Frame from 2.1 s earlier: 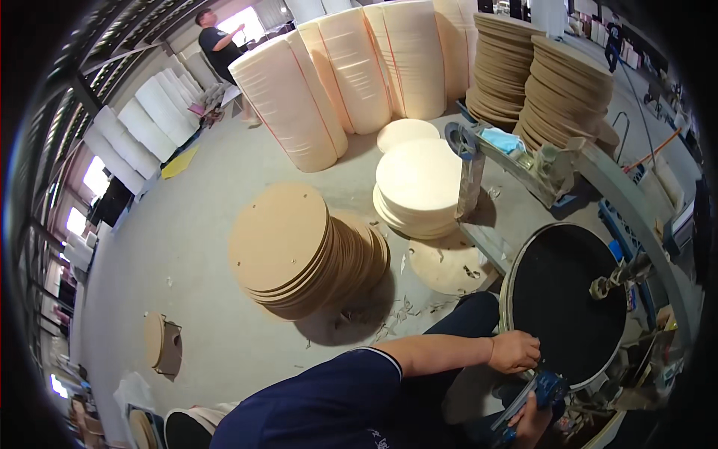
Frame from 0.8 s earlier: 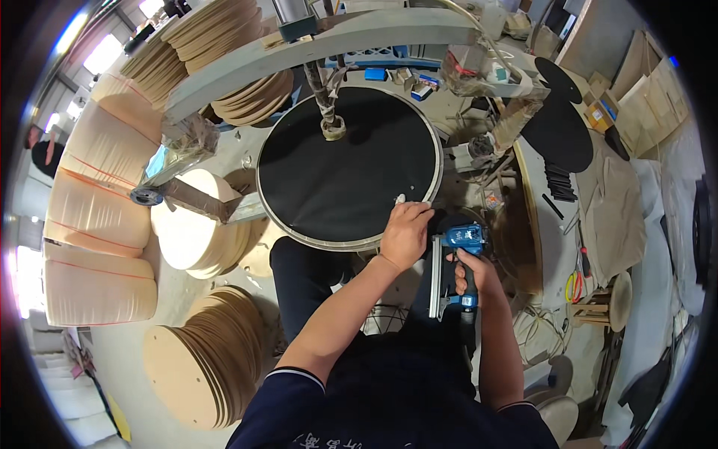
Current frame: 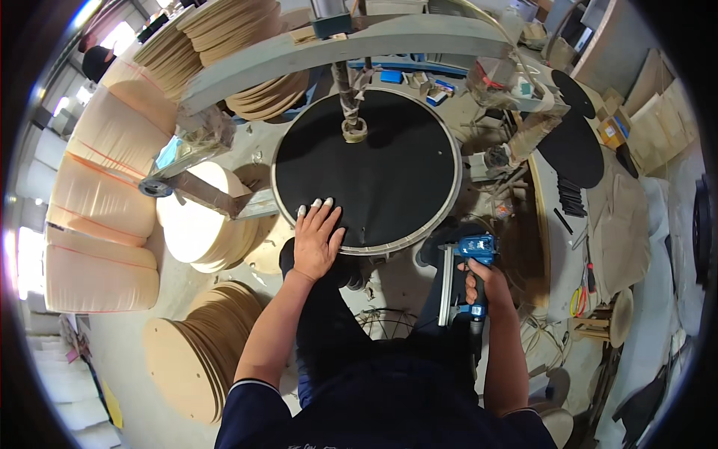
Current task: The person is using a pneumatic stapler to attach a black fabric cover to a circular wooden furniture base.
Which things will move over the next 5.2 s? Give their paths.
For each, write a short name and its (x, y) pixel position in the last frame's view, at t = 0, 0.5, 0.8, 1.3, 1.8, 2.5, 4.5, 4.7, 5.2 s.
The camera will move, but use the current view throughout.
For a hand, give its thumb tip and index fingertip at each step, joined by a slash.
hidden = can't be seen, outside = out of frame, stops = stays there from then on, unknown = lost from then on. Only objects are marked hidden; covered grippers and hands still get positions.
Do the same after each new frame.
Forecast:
blue pneumatic stapler: (471, 266) (469, 269) (470, 266) (470, 266) (470, 265) (470, 265) (423, 253) (421, 254) (431, 256)
left hand: (342, 230)/(338, 209) (392, 253)/(390, 229) (352, 242)/(348, 214) (356, 246)/(352, 218) (363, 241)/(366, 228) (367, 245)/(371, 236) (384, 257)/(386, 243) (385, 257)/(388, 242) (395, 252)/(397, 241)

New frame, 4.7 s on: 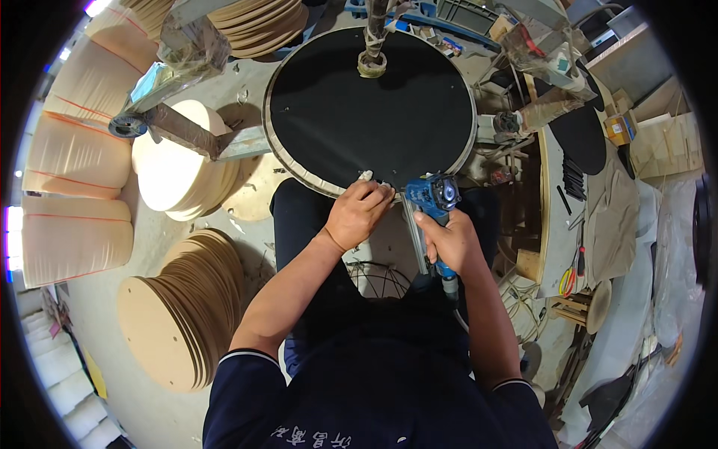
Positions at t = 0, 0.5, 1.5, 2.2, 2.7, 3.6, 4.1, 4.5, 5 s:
blue pneumatic stapler: (431, 210) (441, 213) (463, 221) (471, 211) (456, 201) (441, 202) (441, 202) (467, 206) (450, 199)
left hand: (388, 208)/(393, 192) (399, 204)/(403, 193) (351, 189)/(359, 178) (354, 203)/(362, 188) (357, 207)/(367, 190) (387, 210)/(396, 188) (401, 216)/(411, 191) (364, 204)/(370, 183) (363, 208)/(371, 193)
right hand: (418, 214)/(424, 229) (427, 215)/(433, 227) (448, 228)/(454, 237) (459, 215)/(465, 238) (445, 203)/(452, 218) (430, 208)/(436, 215) (429, 209)/(435, 216) (452, 206)/(463, 231) (438, 201)/(450, 221)

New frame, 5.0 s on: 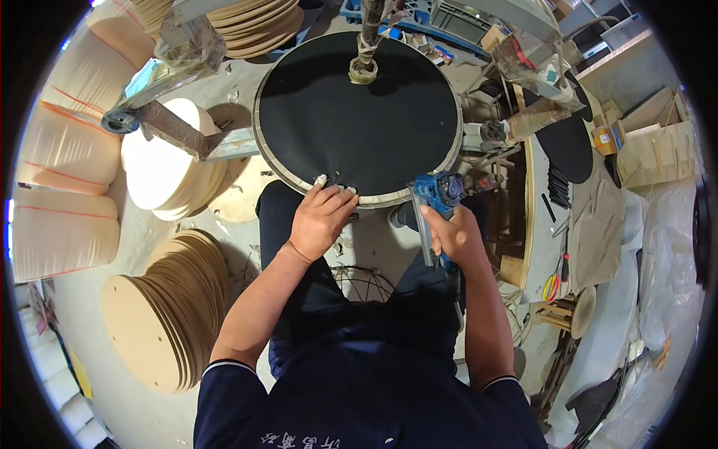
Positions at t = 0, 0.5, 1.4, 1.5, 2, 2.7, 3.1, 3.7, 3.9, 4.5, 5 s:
blue pneumatic stapler: (435, 205) (425, 208) (458, 219) (458, 223) (449, 225) (450, 229) (445, 236) (449, 234) (448, 234) (453, 226) (468, 198)
left hand: (349, 212)/(357, 197) (358, 218)/(370, 201) (336, 200)/(338, 178) (335, 199)/(338, 175) (329, 193)/(329, 173) (345, 195)/(346, 165) (344, 201)/(350, 176) (358, 199)/(367, 185) (363, 198)/(370, 187) (361, 205)/(370, 193) (358, 213)/(371, 195)
right hand: (424, 207)/(434, 226) (415, 213)/(420, 224) (444, 220)/(454, 246) (444, 225)/(452, 251) (435, 232)/(440, 243) (437, 234)/(438, 243) (434, 241)/(434, 245) (437, 241)/(437, 246) (437, 241)/(437, 246) (442, 234)/(441, 239) (457, 196)/(466, 223)

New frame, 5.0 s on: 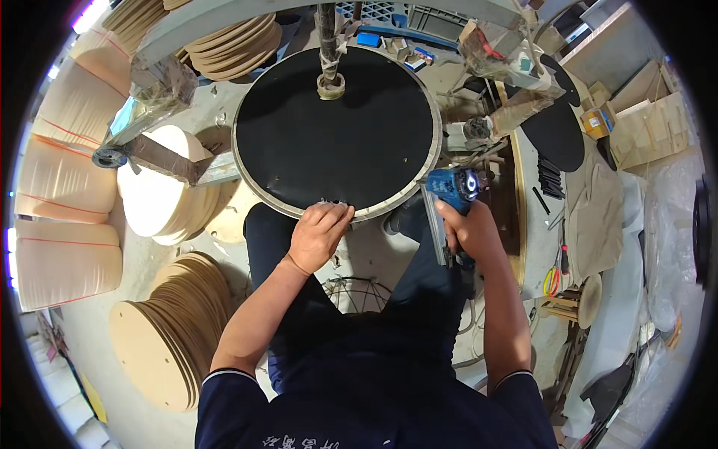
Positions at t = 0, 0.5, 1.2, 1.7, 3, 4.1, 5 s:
blue pneumatic stapler: (450, 202) (438, 194) (407, 212) (404, 215) (412, 214) (436, 228) (430, 244)
left hand: (344, 227)/(353, 208) (344, 227)/(353, 208) (352, 226)/(361, 206) (366, 229)/(375, 207) (354, 231)/(365, 216) (317, 215)/(312, 191) (339, 218)/(340, 198)
right hand: (439, 201)/(450, 228) (425, 199)/(443, 217) (399, 219)/(417, 236) (392, 223)/(402, 232) (400, 219)/(409, 229) (421, 235)/(430, 252) (418, 251)/(420, 255)

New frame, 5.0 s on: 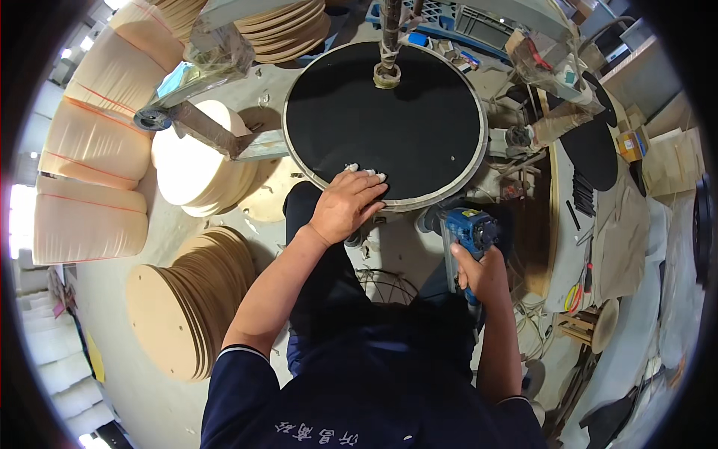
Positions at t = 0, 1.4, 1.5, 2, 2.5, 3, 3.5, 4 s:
blue pneumatic stapler: (467, 240) (471, 239) (471, 236) (495, 198) (480, 196) (465, 204) (453, 208) (449, 209)
left hand: (380, 205)/(384, 185) (391, 207)/(403, 196) (391, 210)/(404, 196) (388, 217)/(402, 199) (385, 218)/(399, 199) (389, 219)/(403, 199) (401, 219)/(413, 198) (413, 225)/(424, 201)
right hand: (454, 246)/(455, 251) (460, 244)/(459, 250) (461, 241)/(461, 247) (484, 197)/(493, 217) (469, 195)/(486, 224) (453, 205)/(470, 230) (442, 215)/(453, 230) (438, 215)/(446, 230)

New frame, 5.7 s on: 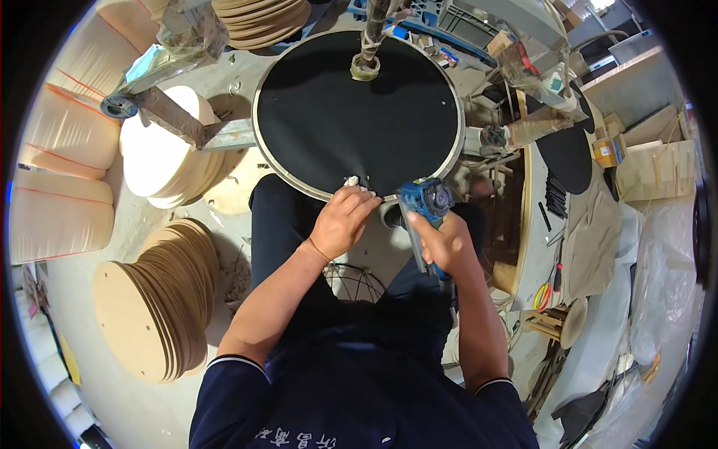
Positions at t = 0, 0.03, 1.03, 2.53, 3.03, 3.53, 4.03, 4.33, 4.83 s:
blue pneumatic stapler: (424, 211) (422, 212) (464, 236) (455, 239) (454, 234) (471, 204) (454, 197) (444, 202) (427, 208)
left hand: (362, 218)/(378, 201) (363, 218)/(379, 201) (343, 201)/(346, 177) (373, 198)/(380, 190) (366, 203)/(377, 193) (358, 214)/(371, 195) (356, 215)/(370, 195) (358, 214)/(372, 196) (366, 216)/(380, 195)
right hand: (411, 214)/(419, 230) (410, 214)/(418, 231) (451, 236)/(455, 259) (443, 243)/(443, 251) (444, 239)/(443, 248) (460, 202)/(468, 231) (442, 195)/(458, 221) (431, 202)/(445, 228) (417, 212)/(425, 226)

